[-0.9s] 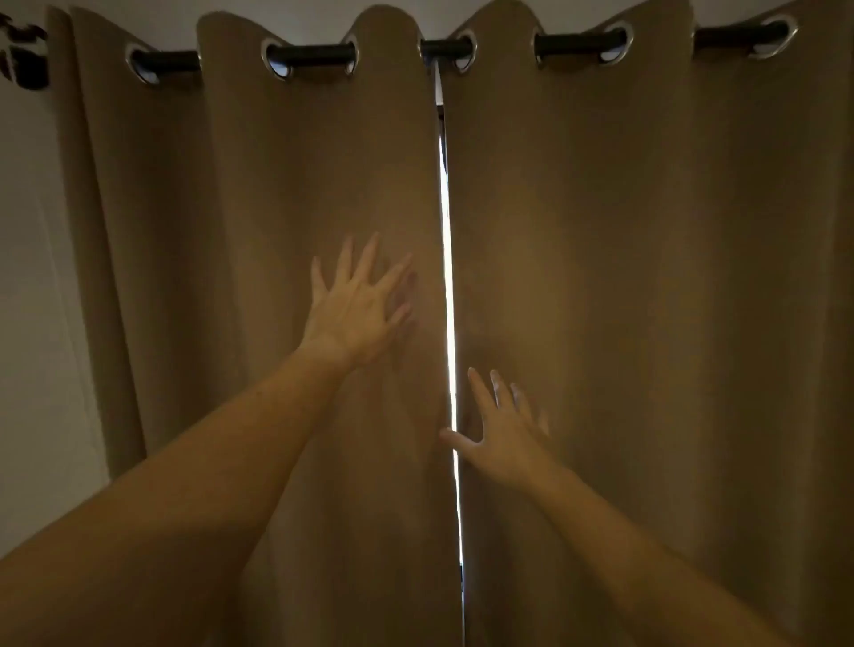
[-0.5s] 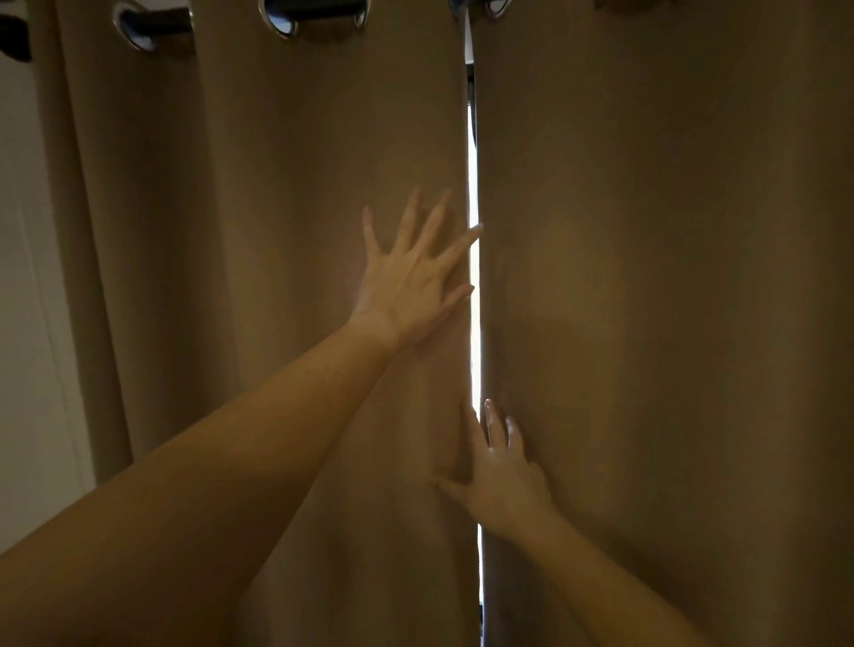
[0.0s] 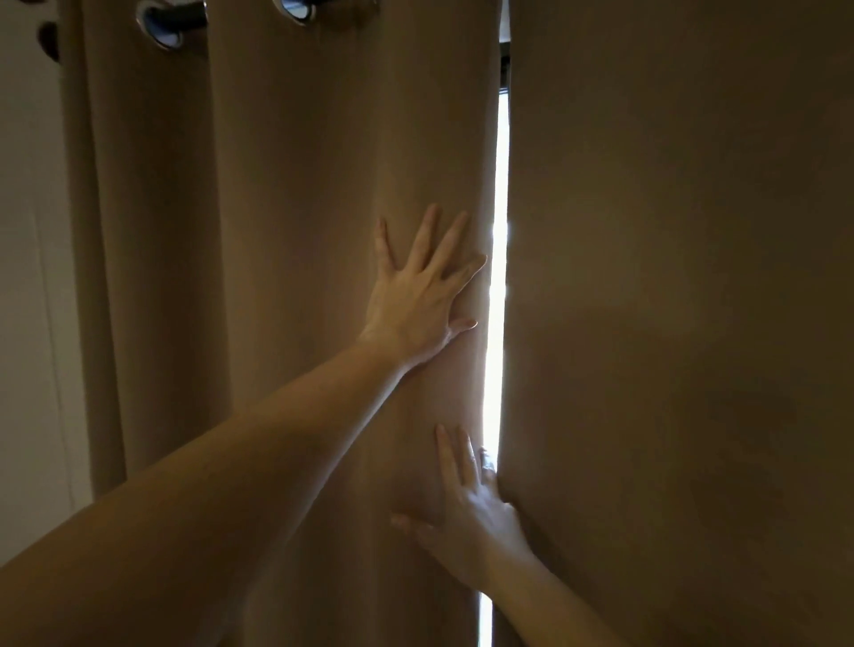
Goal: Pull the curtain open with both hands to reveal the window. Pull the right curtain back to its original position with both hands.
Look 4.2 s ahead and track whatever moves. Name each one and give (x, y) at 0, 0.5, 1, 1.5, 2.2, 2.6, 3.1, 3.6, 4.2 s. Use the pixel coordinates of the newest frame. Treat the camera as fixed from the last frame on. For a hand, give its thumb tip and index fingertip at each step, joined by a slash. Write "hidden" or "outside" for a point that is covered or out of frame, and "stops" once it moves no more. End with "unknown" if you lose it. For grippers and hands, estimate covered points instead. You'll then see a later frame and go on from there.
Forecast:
brown curtain panel: (294, 320) (282, 326) (221, 317) (170, 311) (110, 307) (106, 320) (129, 335) (151, 366) (163, 369)
left hand: (475, 317)/(480, 249) (388, 315)/(394, 253) (298, 304)/(302, 249) (205, 302)/(204, 247) (118, 294)/(114, 243) (111, 294)/(105, 246) (159, 314)/(149, 266) (216, 311)/(206, 266) (334, 318)/(325, 263)
right hand: (391, 519)/(443, 422) (321, 495)/(374, 408) (212, 474)/(277, 393) (104, 467)/(177, 385) outside/(80, 375) outside/(68, 382) (54, 488)/(122, 402) (150, 513)/(207, 428) (272, 516)/(323, 428)

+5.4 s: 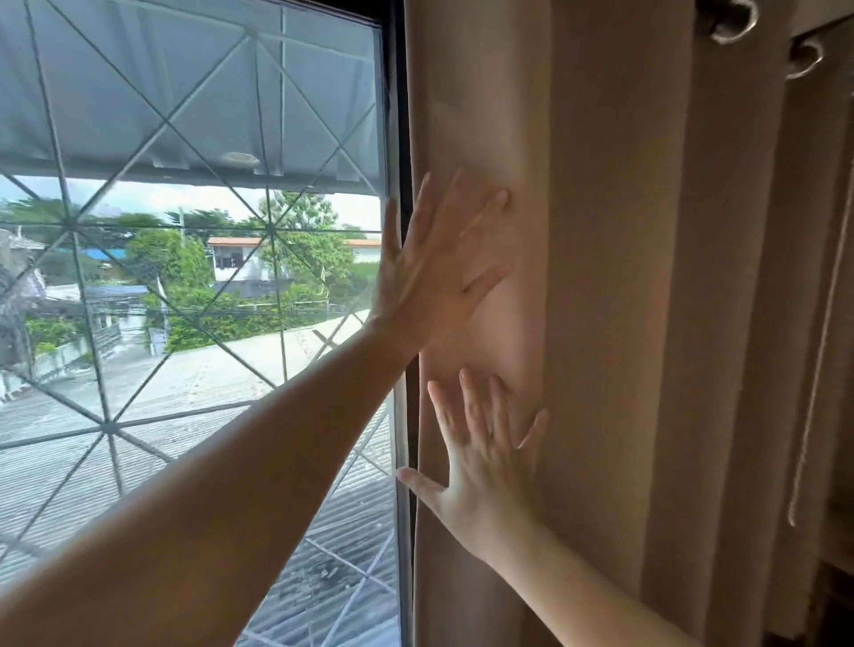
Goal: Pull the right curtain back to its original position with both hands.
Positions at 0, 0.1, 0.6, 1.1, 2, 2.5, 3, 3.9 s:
brown curtain panel: (600, 320) (614, 313) (691, 286) (737, 288) (759, 286) (786, 279) (797, 271) (796, 292)
left hand: (508, 259)/(497, 187) (527, 263)/(515, 192) (600, 257)/(583, 195) (664, 261)/(650, 207) (741, 260)/(734, 217) (781, 255)/(773, 214) (792, 250)/(788, 214) (781, 265)/(778, 230)
right hand: (398, 467)/(438, 381) (416, 462)/(451, 382) (511, 429)/(534, 355) (582, 408)/(598, 346) (663, 367)/(678, 331) (711, 356)/(718, 326) (731, 340)/(738, 314) (725, 374)/(725, 343)

